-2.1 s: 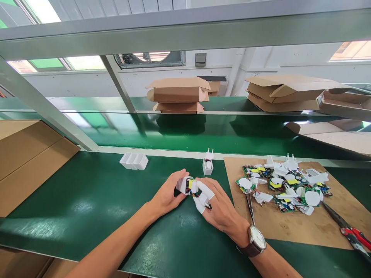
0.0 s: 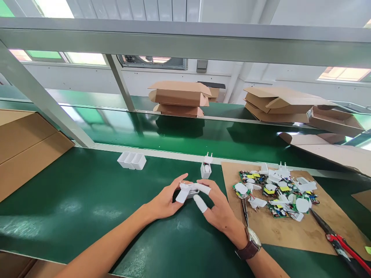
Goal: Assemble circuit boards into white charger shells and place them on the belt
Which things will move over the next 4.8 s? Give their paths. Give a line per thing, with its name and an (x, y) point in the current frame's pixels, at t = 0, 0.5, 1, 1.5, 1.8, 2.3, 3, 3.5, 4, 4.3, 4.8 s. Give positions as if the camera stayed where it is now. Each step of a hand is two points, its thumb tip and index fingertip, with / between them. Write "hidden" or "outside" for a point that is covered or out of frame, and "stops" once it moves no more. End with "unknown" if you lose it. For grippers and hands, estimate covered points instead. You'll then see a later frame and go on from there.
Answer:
white charger shell: (190, 191) (192, 193) (189, 192) (185, 192) (186, 192) (189, 192) (189, 192) (186, 170) (203, 168) stops
circuit board with plug cap: (191, 190) (188, 189) (186, 190) (183, 190) (183, 190) hidden hidden (187, 168) (203, 165) stops
white charger shell: (140, 162) (140, 162) (140, 162) (140, 162) (140, 162) (140, 162) (140, 162) (140, 162) (140, 162) (141, 160) (183, 182)
left hand: (185, 198)/(188, 174) (185, 199)/(181, 170) (186, 198)/(181, 171) (184, 194)/(184, 176) (184, 195)/(184, 176) (190, 202)/(184, 175) (188, 198)/(185, 178) (188, 178)/(180, 159) (202, 174)/(195, 156) (147, 160)/(145, 155) (187, 185)/(181, 190)
right hand: (199, 196)/(194, 185) (197, 197)/(188, 191) (195, 200)/(187, 191) (194, 200)/(185, 191) (194, 200)/(189, 192) (198, 187)/(192, 186) (197, 187)/(190, 186) (190, 207)/(182, 201) (183, 212)/(180, 211) (182, 219)/(180, 219) (213, 196)/(211, 191)

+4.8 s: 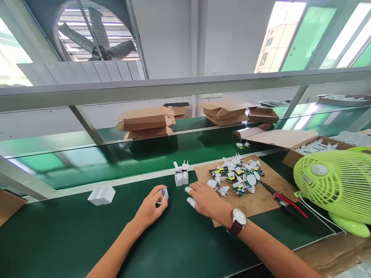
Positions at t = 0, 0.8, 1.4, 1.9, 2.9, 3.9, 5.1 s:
circuit board with plug cap: (213, 185) (178, 203) (175, 203) (170, 194) stops
left hand: (165, 197)/(161, 204) (165, 205)/(161, 209) (165, 209)/(162, 196) (165, 205)/(159, 184) (163, 205)/(161, 186) stops
right hand: (191, 199)/(189, 195) (186, 199)/(175, 196) (186, 205)/(174, 195) (181, 202)/(172, 189) (182, 205)/(171, 191) (180, 203)/(172, 186) (182, 205)/(171, 193)

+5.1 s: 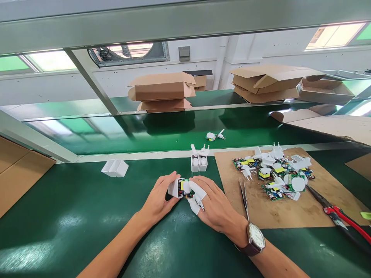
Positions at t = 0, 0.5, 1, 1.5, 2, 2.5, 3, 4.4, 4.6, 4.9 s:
white charger shell: (174, 188) (178, 191) (184, 195) (184, 194) (183, 196) (178, 196) stops
circuit board with plug cap: (185, 187) (186, 190) (186, 191) (186, 191) (184, 192) (178, 193) stops
circuit board with plug cap: (212, 137) (212, 137) (212, 137) (200, 140) (217, 156) (232, 169) stops
left hand: (177, 192)/(177, 173) (182, 199)/(181, 176) (183, 200)/(187, 180) (185, 199)/(183, 177) (176, 191)/(174, 171) (169, 195)/(165, 166) (174, 207)/(167, 168) (160, 191)/(167, 169) (159, 193)/(168, 170) (161, 196)/(169, 171)
right hand: (199, 198)/(187, 184) (188, 205)/(185, 186) (219, 145)/(210, 135) (220, 140)/(211, 139) (221, 183)/(211, 176) (188, 200)/(178, 194) (191, 201)/(180, 198) (187, 201)/(181, 189) (187, 202)/(182, 191) (190, 200)/(179, 194)

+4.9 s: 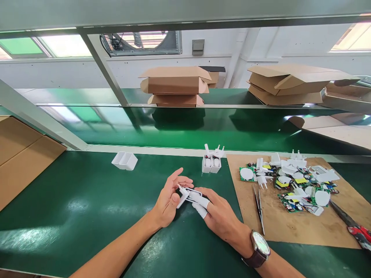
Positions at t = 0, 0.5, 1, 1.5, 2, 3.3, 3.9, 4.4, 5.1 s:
white charger shell: (193, 196) (198, 194) (199, 192) (200, 194) (200, 199) (199, 193) stops
circuit board with plug cap: (192, 195) (196, 191) (198, 190) hidden hidden (197, 191) stops
left hand: (175, 197)/(182, 170) (187, 215)/(182, 170) (184, 212)/(179, 169) (197, 204)/(184, 175) (197, 206)/(185, 177) (198, 218)/(178, 168) (191, 199)/(181, 170) (191, 200)/(183, 171) (191, 205)/(179, 170)
right hand: (201, 203)/(191, 195) (209, 200)/(194, 195) (203, 196)/(195, 186) (204, 186)/(196, 181) (201, 190)/(191, 187) (206, 196)/(195, 191) (205, 197)/(200, 183) (205, 198)/(201, 183) (206, 198)/(195, 193)

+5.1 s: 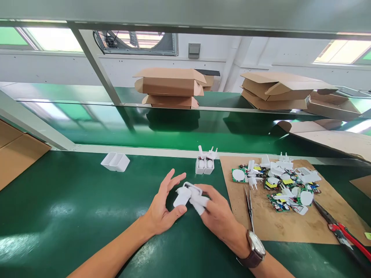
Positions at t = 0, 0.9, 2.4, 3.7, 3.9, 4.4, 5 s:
white charger shell: (192, 192) (191, 197) (183, 168) (192, 166) stops
circuit board with plug cap: (191, 191) hidden (183, 166) (192, 163) stops
white charger shell: (122, 163) (122, 163) (122, 163) (185, 187) (178, 192) stops
circuit board with plug cap: (238, 175) (238, 175) (238, 175) (222, 203) (196, 208) (195, 202) (195, 192)
left hand: (183, 207)/(172, 171) (187, 204)/(177, 180) (185, 174)/(177, 152) (186, 195)/(185, 195) (181, 198)/(182, 190) (179, 197)/(178, 178) (179, 197)/(175, 173)
right hand: (198, 199)/(188, 194) (195, 191)/(185, 187) (224, 177)/(216, 166) (227, 198)/(212, 192) (210, 187)/(202, 188) (201, 202)/(197, 192) (206, 201)/(200, 182)

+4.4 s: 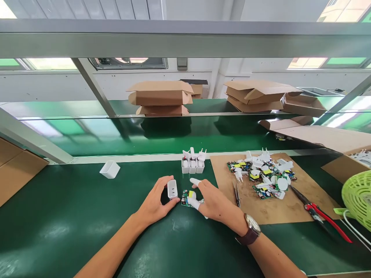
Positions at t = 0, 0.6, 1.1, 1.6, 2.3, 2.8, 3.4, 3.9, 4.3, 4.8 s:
white charger shell: (172, 189) (174, 188) (172, 191) (174, 192) (177, 194) (180, 193) (183, 195) (179, 193) (179, 194) (179, 197)
circuit board with plug cap: (189, 198) (187, 187) (181, 191) (183, 191) (184, 193) (179, 191) (180, 191) (177, 193) (177, 194) hidden
left hand: (175, 196)/(173, 178) (175, 196)/(170, 174) (174, 196)/(174, 177) (176, 197)/(176, 179) (180, 201)/(178, 178) (178, 198)/(175, 177) (179, 203)/(168, 174) (174, 197)/(170, 198) (173, 196)/(168, 198) (181, 200)/(172, 181)
right hand: (195, 198)/(191, 190) (198, 195)/(190, 178) (193, 200)/(184, 188) (195, 200)/(185, 183) (191, 202)/(182, 187) (190, 199)/(177, 194) (189, 200)/(179, 197) (186, 199)/(178, 191) (186, 200)/(178, 193) (184, 194)/(175, 194)

